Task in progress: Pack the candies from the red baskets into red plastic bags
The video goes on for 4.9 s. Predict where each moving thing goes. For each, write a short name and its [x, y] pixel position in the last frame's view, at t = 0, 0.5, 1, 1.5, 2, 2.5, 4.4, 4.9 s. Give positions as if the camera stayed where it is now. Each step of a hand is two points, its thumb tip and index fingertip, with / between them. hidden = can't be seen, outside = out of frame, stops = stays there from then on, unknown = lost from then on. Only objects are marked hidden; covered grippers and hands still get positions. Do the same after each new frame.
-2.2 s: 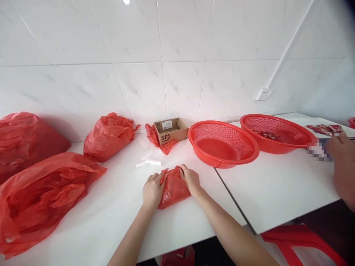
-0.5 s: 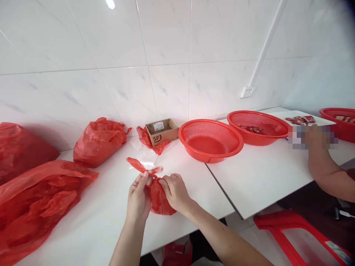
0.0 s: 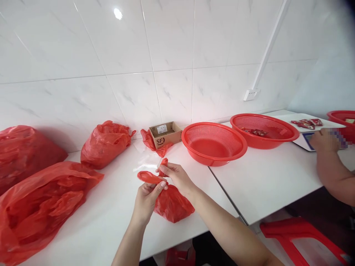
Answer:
small red plastic bag: [172, 202] [166, 196] [169, 198] [164, 198] [169, 199] [169, 206] hidden outside
left hand: [165, 180]/[164, 187] [156, 178]/[154, 177] [164, 179]/[169, 178] [158, 179]/[163, 177] [166, 188]/[164, 188] [159, 184]/[159, 181] unknown
right hand: [162, 164]/[158, 173] [172, 169]/[178, 176] [167, 168]/[171, 171] [171, 178]/[173, 174] [176, 181]/[172, 177] [167, 185]/[167, 181] [174, 199]/[176, 201] [174, 198]/[175, 198]

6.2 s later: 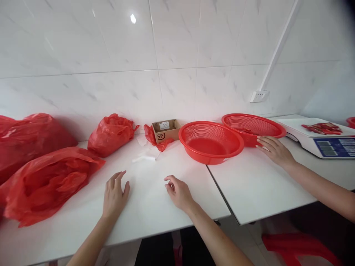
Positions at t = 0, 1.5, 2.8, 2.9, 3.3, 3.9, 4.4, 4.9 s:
small red plastic bag: hidden [152, 179] [153, 158] [156, 156] [165, 167] [170, 195] [170, 188] [162, 186]
red plastic basket: [253, 129] [253, 129] [253, 129] [253, 129] [253, 129] [212, 164] [210, 156] [210, 156]
red candy packet: hidden hidden [195, 144] [195, 144] [195, 144] [193, 154] [200, 143] [165, 183]
left hand: [128, 182]/[126, 171] [150, 161]/[154, 162] [132, 164]/[135, 160] [131, 165]/[135, 163] [145, 167]/[148, 165] [146, 188]/[156, 165] [148, 186]/[155, 162] [147, 186]/[152, 157]
right hand: [168, 186]/[164, 182] [163, 167]/[162, 165] [176, 164]/[173, 148] [179, 162]/[178, 144] [205, 154]/[205, 144] [192, 158]/[189, 145] [198, 145]/[197, 145] [171, 180]/[163, 172]

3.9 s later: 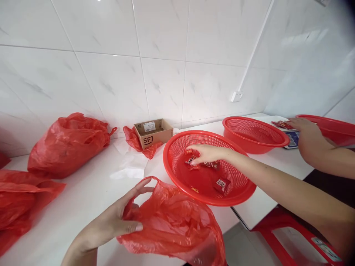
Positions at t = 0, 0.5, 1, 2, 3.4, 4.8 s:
small red plastic bag: [175, 224] [174, 212] [164, 215] [168, 212] [160, 211] [129, 242]
red plastic basket: [209, 167] [211, 159] stops
red candy packet: [192, 160] [197, 146] [168, 210] [168, 210] [168, 210] hidden
handful of dark red wrapped candies: [217, 175] [217, 175] [217, 175] [186, 185] [166, 206] hidden
left hand: [141, 223]/[149, 183] [143, 220]/[146, 178] [142, 221]/[143, 174] [138, 226]/[141, 172] [98, 237]/[124, 174] outside
right hand: [191, 166]/[184, 150] [195, 149]/[194, 149] [177, 203]/[163, 193] [178, 185]/[168, 177] [191, 156]/[187, 153] [203, 167]/[204, 155]

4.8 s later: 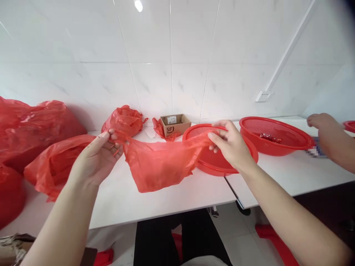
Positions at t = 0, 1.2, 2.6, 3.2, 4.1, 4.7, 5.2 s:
small red plastic bag: [161, 164] [154, 162] [158, 162] [153, 177] [161, 167] [164, 177] [157, 178]
left hand: [113, 135]/[112, 135] [153, 124]/[153, 139] [136, 143]/[148, 147] [159, 146]/[167, 150] [157, 160]/[159, 160] [158, 160]/[154, 155] [151, 156]/[150, 149]
right hand: [204, 140]/[207, 134] [164, 133]/[162, 131] [168, 128]/[173, 138] [156, 143]/[156, 148] [168, 157]/[168, 157] [163, 163]/[160, 155] [159, 154]/[158, 155]

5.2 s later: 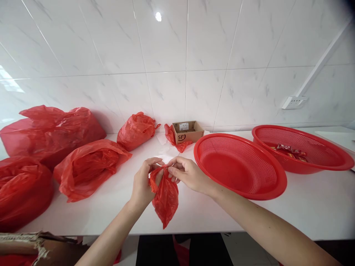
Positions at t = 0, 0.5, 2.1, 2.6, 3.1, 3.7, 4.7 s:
small red plastic bag: [165, 197] [174, 198] hidden outside hidden hidden hidden
red plastic basket: [301, 149] [301, 149] [301, 149] [301, 149] [301, 149] [301, 142] [215, 153]
red plastic basket: [240, 166] [240, 166] [240, 166] [240, 166] [240, 166] [236, 165] [265, 145]
left hand: [161, 170]/[160, 163] [166, 168]/[166, 169] unknown
right hand: [169, 170]/[168, 170] [173, 167]/[171, 170] [170, 212]/[171, 217] [171, 211]/[168, 207] [290, 186]/[291, 180] [307, 160]/[318, 160] [236, 179]/[240, 172]

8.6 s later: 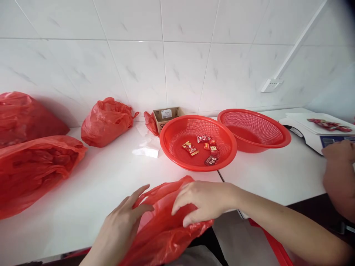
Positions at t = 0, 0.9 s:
small red plastic bag: [164, 222] [168, 214]
left hand: [142, 210]/[152, 211] [147, 210]/[149, 189]
right hand: [181, 208]/[172, 207] [183, 141]/[182, 139]

